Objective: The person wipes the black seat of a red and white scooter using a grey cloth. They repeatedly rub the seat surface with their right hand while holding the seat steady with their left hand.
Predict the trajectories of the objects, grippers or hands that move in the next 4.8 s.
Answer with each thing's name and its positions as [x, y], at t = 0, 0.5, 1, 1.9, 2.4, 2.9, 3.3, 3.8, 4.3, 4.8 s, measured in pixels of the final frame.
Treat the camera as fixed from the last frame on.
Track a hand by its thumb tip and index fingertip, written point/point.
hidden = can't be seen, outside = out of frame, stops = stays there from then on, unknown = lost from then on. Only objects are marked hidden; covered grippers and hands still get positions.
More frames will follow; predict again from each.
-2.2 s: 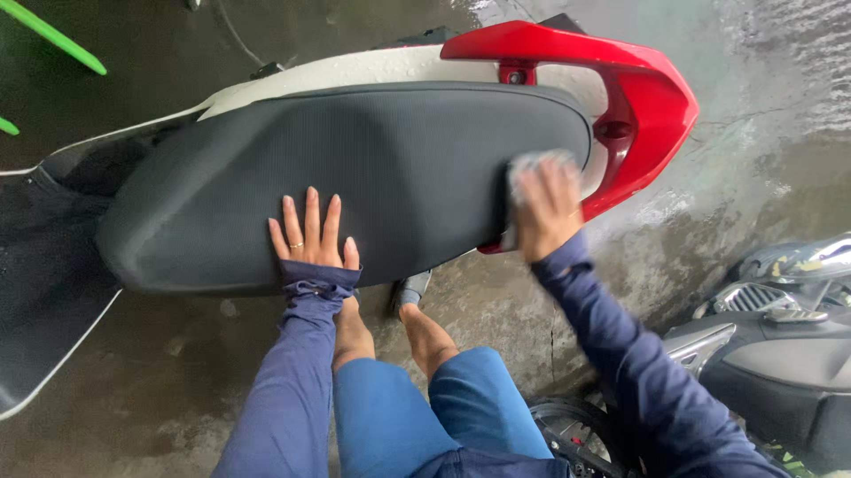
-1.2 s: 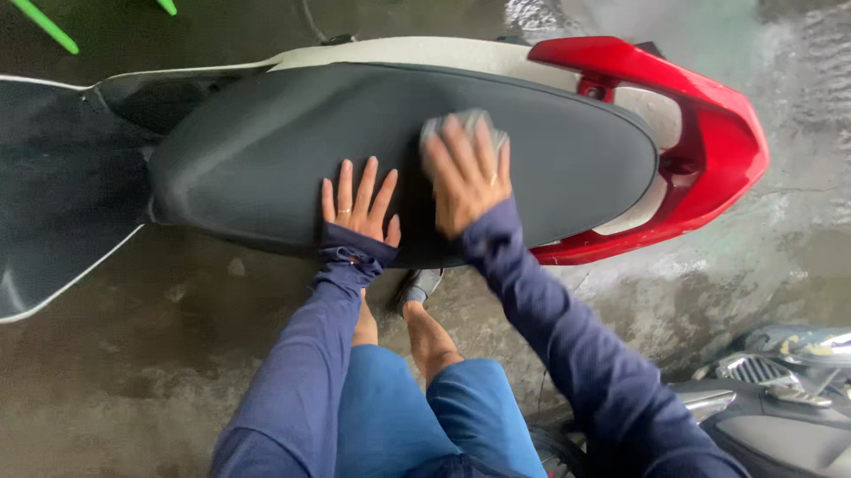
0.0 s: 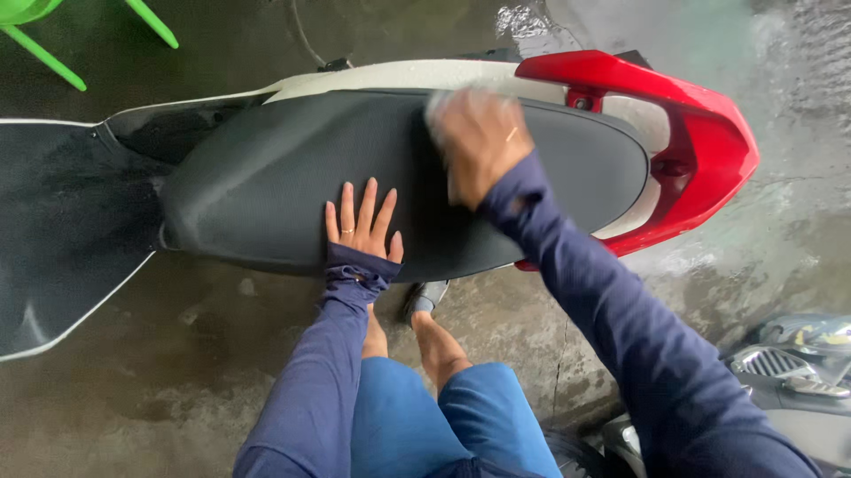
grey cloth: [465, 117] [512, 131] [612, 124] [575, 192] [424, 182] [430, 141] [406, 113] [391, 109] [304, 110] [343, 161]
left hand: [398, 234]/[394, 190] [396, 232]/[396, 190] [396, 231]/[394, 188] [398, 229]/[396, 185] [448, 198]/[419, 155] [462, 163]/[450, 109] [433, 133]/[424, 85] [419, 137]/[413, 86] [371, 139]/[366, 100] [363, 184]/[367, 151]
right hand: [458, 147]/[445, 108] [493, 148]/[486, 116] [575, 157]/[581, 117] [542, 218]/[543, 189] [479, 197]/[473, 157] [494, 206]/[499, 160] [494, 208]/[497, 161] [496, 213]/[499, 164] stops

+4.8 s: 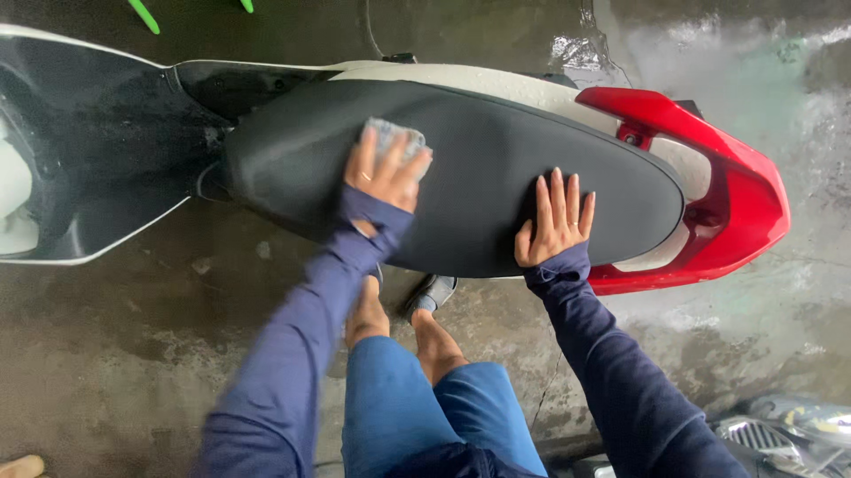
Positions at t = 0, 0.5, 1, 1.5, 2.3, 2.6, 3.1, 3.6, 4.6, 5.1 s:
grey cloth: [395, 146] [284, 150] [336, 183] [443, 226] [501, 154] [503, 135] [415, 98] [355, 120] [382, 222] [441, 173]
left hand: [408, 171]/[420, 141] [321, 172]/[310, 142] [359, 215]/[360, 187] [447, 238]/[462, 221] [509, 179]/[533, 156] [507, 158]/[533, 131] [434, 119]/[432, 85] [403, 161]/[400, 129] [376, 217]/[366, 191] [463, 208]/[475, 178]

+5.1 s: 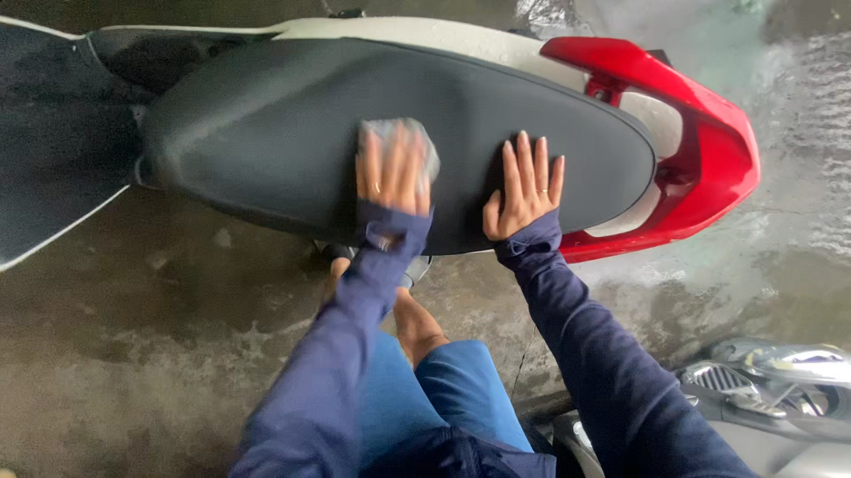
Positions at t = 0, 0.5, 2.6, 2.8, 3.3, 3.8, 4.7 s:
grey cloth: [399, 149] [441, 88] [472, 154] [477, 123] [483, 97] [574, 111] [576, 174]
left hand: [426, 185]/[437, 152] [458, 121]/[466, 75] [414, 182]/[408, 135] [410, 196]/[406, 150] [409, 200]/[403, 153] [404, 200]/[401, 152] [455, 200]/[443, 168]
right hand: [497, 197]/[506, 145] [495, 196]/[508, 148] [441, 187]/[447, 150] [447, 154]/[447, 118] [455, 127]/[456, 84] [514, 131]/[523, 93] [566, 197]/[557, 176]

